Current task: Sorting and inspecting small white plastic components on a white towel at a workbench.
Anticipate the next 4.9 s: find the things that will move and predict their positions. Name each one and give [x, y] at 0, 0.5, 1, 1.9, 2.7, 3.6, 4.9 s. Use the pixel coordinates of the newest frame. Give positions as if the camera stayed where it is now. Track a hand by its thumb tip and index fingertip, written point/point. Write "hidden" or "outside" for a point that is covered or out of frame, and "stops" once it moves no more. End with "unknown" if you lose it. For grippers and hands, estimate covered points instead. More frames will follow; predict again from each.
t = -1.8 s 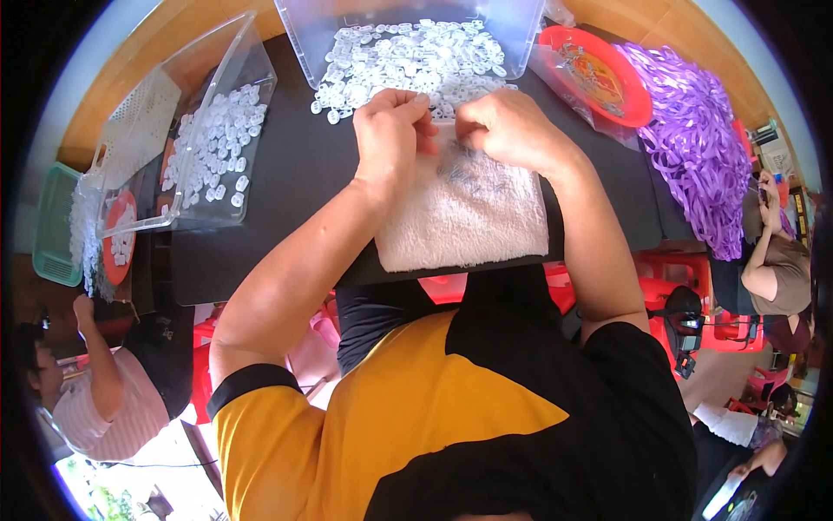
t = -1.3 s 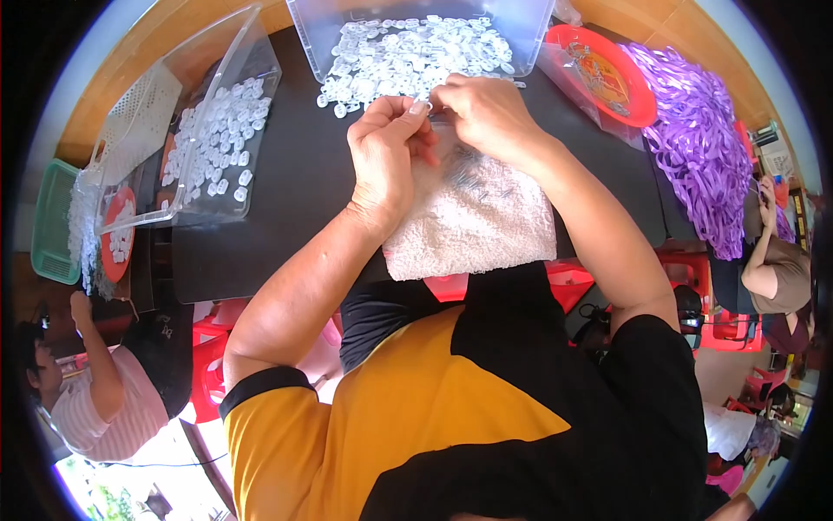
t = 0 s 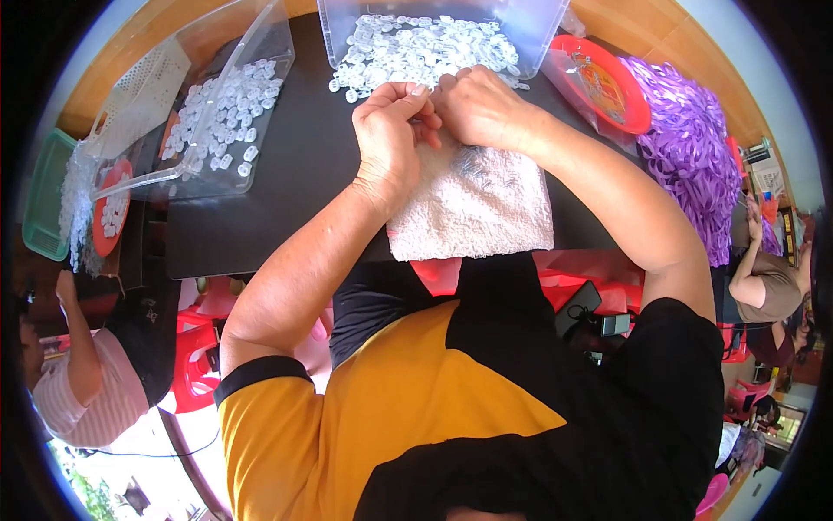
small white plastic component: [428, 90] [425, 89] [428, 88] [432, 94] [411, 138] [433, 146] [481, 91]
right hand: [443, 111]/[446, 107] [438, 115]/[443, 115] [440, 115]/[444, 114] [449, 112]/[447, 106] [494, 108]/[488, 98] [513, 138]/[512, 136] [500, 90]/[494, 86]

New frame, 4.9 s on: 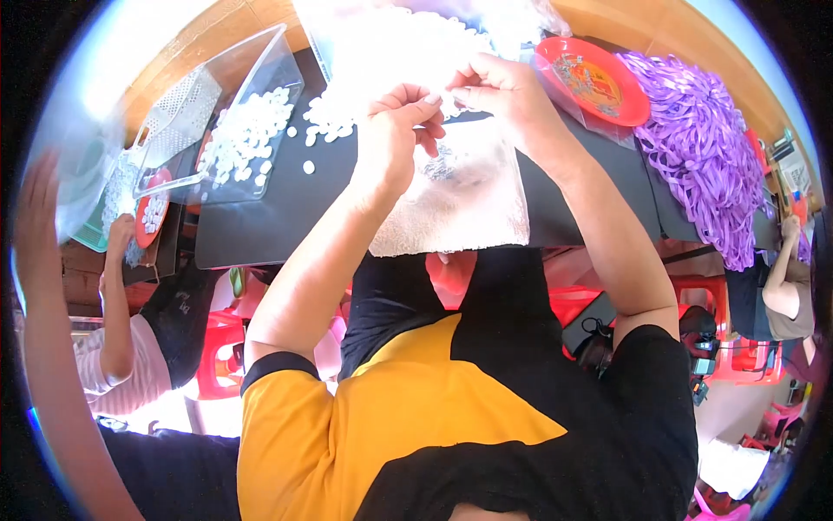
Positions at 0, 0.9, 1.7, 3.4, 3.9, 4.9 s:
small white plastic component: [444, 98] [441, 104] [440, 108] [439, 115] [434, 106] [432, 102]
right hand: [461, 93]/[456, 91] [450, 98]/[436, 89] [464, 94]/[464, 91] [458, 134]/[455, 127] [436, 166]/[429, 159] [435, 156]/[423, 148]

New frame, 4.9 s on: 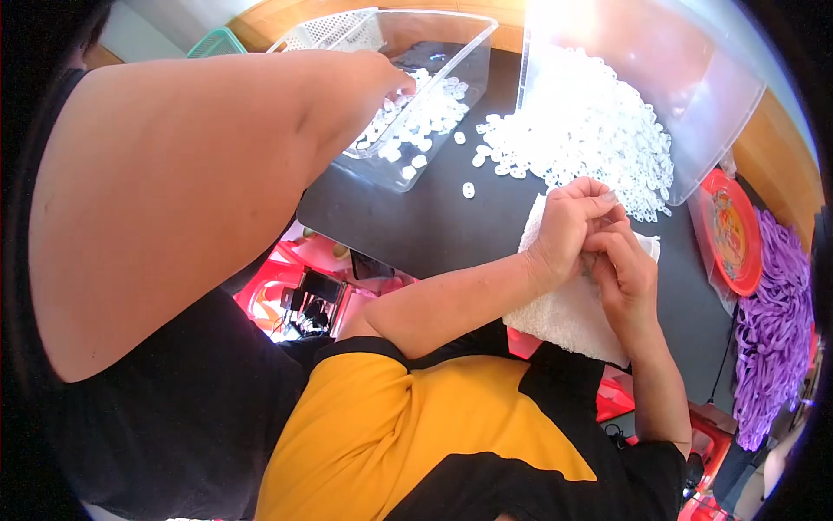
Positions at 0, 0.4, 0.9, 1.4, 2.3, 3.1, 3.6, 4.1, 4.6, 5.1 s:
small white plastic component: [616, 202] [614, 200] [615, 200] [612, 193] [609, 191] [603, 183] [599, 182] [613, 189] [623, 203] [623, 204]
left hand: [606, 193]/[611, 198] [607, 193]/[610, 200] [608, 194]/[612, 201] [605, 191]/[611, 198] [604, 188]/[608, 194] [593, 181]/[598, 186] [593, 180]/[598, 187] [603, 180]/[605, 189] [614, 195]/[614, 201] [616, 195]/[616, 200]
right hand: [596, 257]/[592, 248] [598, 257]/[594, 247] [601, 255]/[596, 240] [598, 256]/[596, 241] [593, 257]/[589, 246] [589, 242]/[587, 232] [587, 243]/[586, 237] [638, 197]/[636, 196] stops

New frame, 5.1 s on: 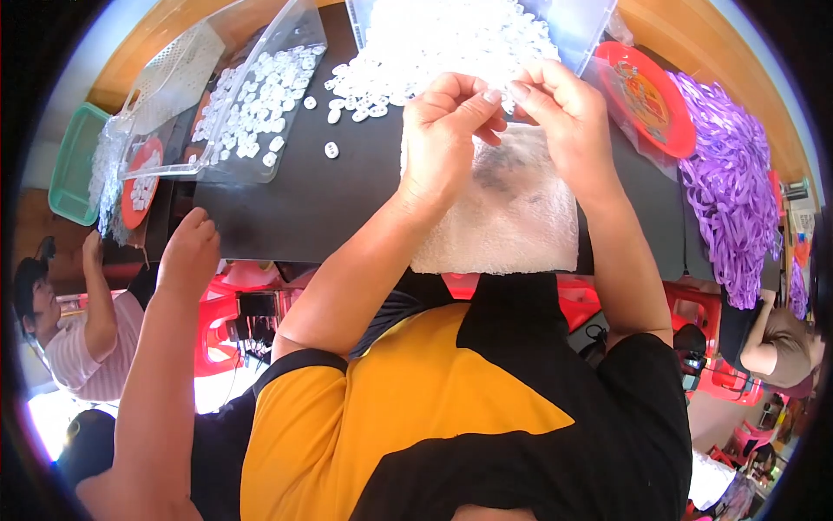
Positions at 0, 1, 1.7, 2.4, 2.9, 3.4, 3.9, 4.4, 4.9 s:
small white plastic component: [505, 98] [515, 96] [512, 101] [504, 95] [499, 101] [493, 100] [494, 99] [489, 105] [487, 99]
right hand: [518, 87]/[522, 88] [524, 93]/[522, 93] [524, 91]/[523, 94] [514, 85]/[507, 91] [506, 96]/[504, 99] [505, 89]/[499, 92] [508, 93]/[508, 90] [502, 100]/[503, 100] [505, 89]/[500, 87]

